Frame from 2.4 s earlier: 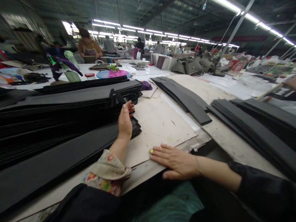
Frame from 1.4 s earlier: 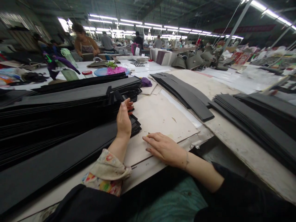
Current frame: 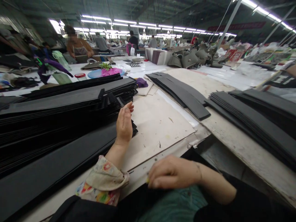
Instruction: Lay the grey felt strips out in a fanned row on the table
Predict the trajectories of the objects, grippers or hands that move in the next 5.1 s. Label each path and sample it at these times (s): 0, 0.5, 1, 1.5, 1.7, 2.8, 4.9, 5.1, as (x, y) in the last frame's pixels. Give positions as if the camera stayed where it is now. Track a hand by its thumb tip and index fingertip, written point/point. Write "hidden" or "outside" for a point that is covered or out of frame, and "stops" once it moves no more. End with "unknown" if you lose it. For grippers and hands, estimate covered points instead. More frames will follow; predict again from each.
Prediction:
bundle of grey felt strips: (250, 122) (250, 122) (250, 122) (250, 122) (250, 122) hidden (249, 99) (200, 98)
left hand: (127, 110)/(133, 103) (162, 133)/(158, 123) outside (216, 193)/(203, 168) (220, 194)/(206, 169) (178, 119)/(180, 111) (200, 101)/(194, 108) (172, 80)/(162, 84)
right hand: (160, 170)/(153, 170) (189, 121)/(184, 115) (186, 125)/(182, 119) (188, 125)/(184, 120) (190, 128)/(186, 123) unknown

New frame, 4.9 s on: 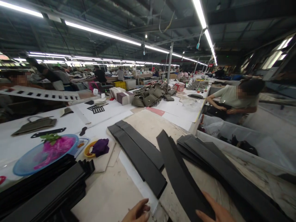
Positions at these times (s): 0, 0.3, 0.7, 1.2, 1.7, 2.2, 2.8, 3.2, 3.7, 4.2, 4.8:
bundle of grey felt strips: (185, 182) (150, 193) (144, 215) (147, 211) (148, 215) (142, 218) (143, 218) outside (146, 211) (148, 215) (150, 214)
left hand: (147, 212)/(149, 200) (122, 182)/(117, 174) (81, 208)/(76, 198) outside/(142, 196) outside/(144, 201) outside/(142, 202) outside (112, 198)/(130, 201) (122, 195)/(117, 189) (117, 198)/(114, 192) (124, 214)/(121, 211)
right hand: (200, 211)/(195, 192) outside/(168, 199) outside/(149, 208) (201, 197)/(196, 190) (200, 190)/(188, 191) (175, 203)/(170, 197) outside/(152, 207) outside (166, 221)/(158, 211) outside/(162, 215) outside/(144, 199)

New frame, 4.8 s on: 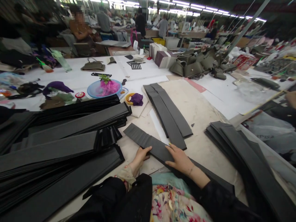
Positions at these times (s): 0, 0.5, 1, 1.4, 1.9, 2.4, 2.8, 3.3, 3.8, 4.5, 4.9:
left hand: (151, 147)/(148, 144) (144, 149)/(145, 145) (146, 151)/(147, 145) (146, 150)/(147, 144) (144, 149)/(143, 142) (142, 144)/(142, 145) (141, 144)/(140, 142) (142, 140)/(141, 144) (143, 142)/(141, 141) (139, 140)/(137, 140) (138, 137)/(137, 139)
right hand: (169, 162)/(167, 146) (161, 161)/(160, 145) unknown

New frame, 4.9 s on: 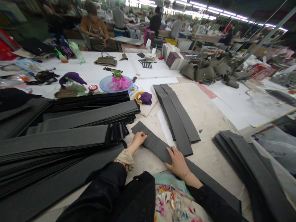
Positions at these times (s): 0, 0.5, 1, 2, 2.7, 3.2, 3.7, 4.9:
bundle of grey felt strips: (175, 159) (176, 160) (175, 160) (175, 160) (176, 161) (181, 163) (207, 143) (190, 108)
left hand: (146, 136)/(145, 138) (147, 137)/(147, 139) (144, 137)/(143, 137) (142, 135)/(139, 133) (161, 150)/(160, 146) (166, 152)/(162, 146) (185, 120)/(181, 119) (180, 114)/(180, 110)
right hand: (168, 162)/(167, 148) (170, 165)/(170, 150) (170, 164)/(169, 150) (170, 164)/(170, 150) (170, 165)/(171, 150) (200, 174)/(196, 172) unknown

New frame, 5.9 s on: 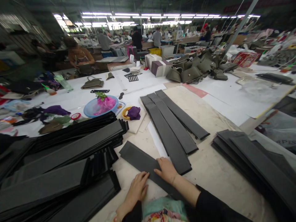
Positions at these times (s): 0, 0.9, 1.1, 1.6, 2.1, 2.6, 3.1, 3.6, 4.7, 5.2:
thin bundle of grey felt strips: (155, 170) (166, 191) (182, 189) (176, 189) (177, 190) (177, 189) (177, 190) (179, 191) (176, 190) (175, 189)
left hand: (145, 187)/(149, 175) (138, 165)/(141, 163) (145, 167)/(143, 164) (135, 171)/(136, 163) (137, 170)/(137, 164) (137, 170)/(138, 164) (137, 171)/(139, 164) (136, 170)/(138, 164) (144, 174)/(147, 169) (143, 175)/(147, 168)
right hand: (155, 169)/(156, 162) (176, 184)/(175, 181) (174, 183)/(171, 168) (158, 190)/(156, 169) (160, 189)/(158, 169) (161, 189)/(159, 169) (163, 190)/(160, 170) unknown

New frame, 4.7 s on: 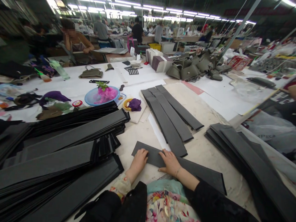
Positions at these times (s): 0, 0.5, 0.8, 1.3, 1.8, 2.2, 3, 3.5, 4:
thin bundle of grey felt strips: (176, 165) (174, 165) (177, 168) (185, 129) (178, 121) (175, 117) stops
left hand: (146, 156)/(148, 153) (145, 158)/(148, 153) (146, 157)/(148, 153) (148, 136)/(148, 131) (167, 137)/(170, 131) (167, 137)/(169, 131) (176, 126)/(177, 120) stops
right hand: (160, 169)/(160, 153) (177, 162)/(179, 163) (193, 170)/(192, 170) (202, 138)/(197, 134) unknown

